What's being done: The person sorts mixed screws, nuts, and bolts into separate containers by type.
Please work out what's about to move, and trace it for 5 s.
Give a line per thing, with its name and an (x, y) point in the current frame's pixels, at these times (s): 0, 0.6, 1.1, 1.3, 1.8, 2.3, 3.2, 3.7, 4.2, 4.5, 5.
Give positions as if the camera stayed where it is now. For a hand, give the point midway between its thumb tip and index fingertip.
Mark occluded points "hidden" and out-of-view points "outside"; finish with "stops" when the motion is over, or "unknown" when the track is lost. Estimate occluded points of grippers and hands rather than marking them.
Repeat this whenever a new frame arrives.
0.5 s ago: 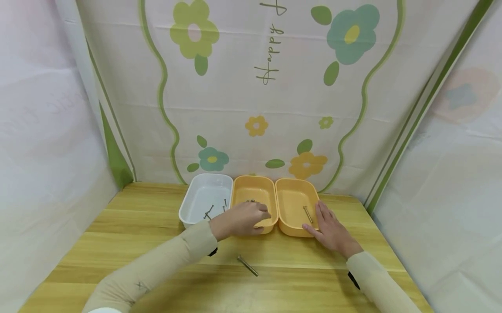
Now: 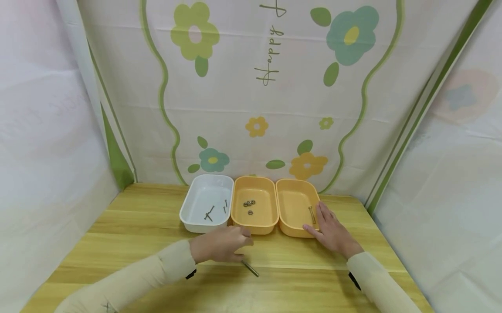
long metal bolt: (249, 267) (248, 267) (249, 267) (250, 267) (251, 270) (264, 259) (292, 213) (295, 209) (304, 207) stops
left hand: (248, 255) (241, 267) (242, 268) (241, 268) (242, 271) (255, 258) (283, 217) (288, 212) (288, 205) (285, 205) (275, 210)

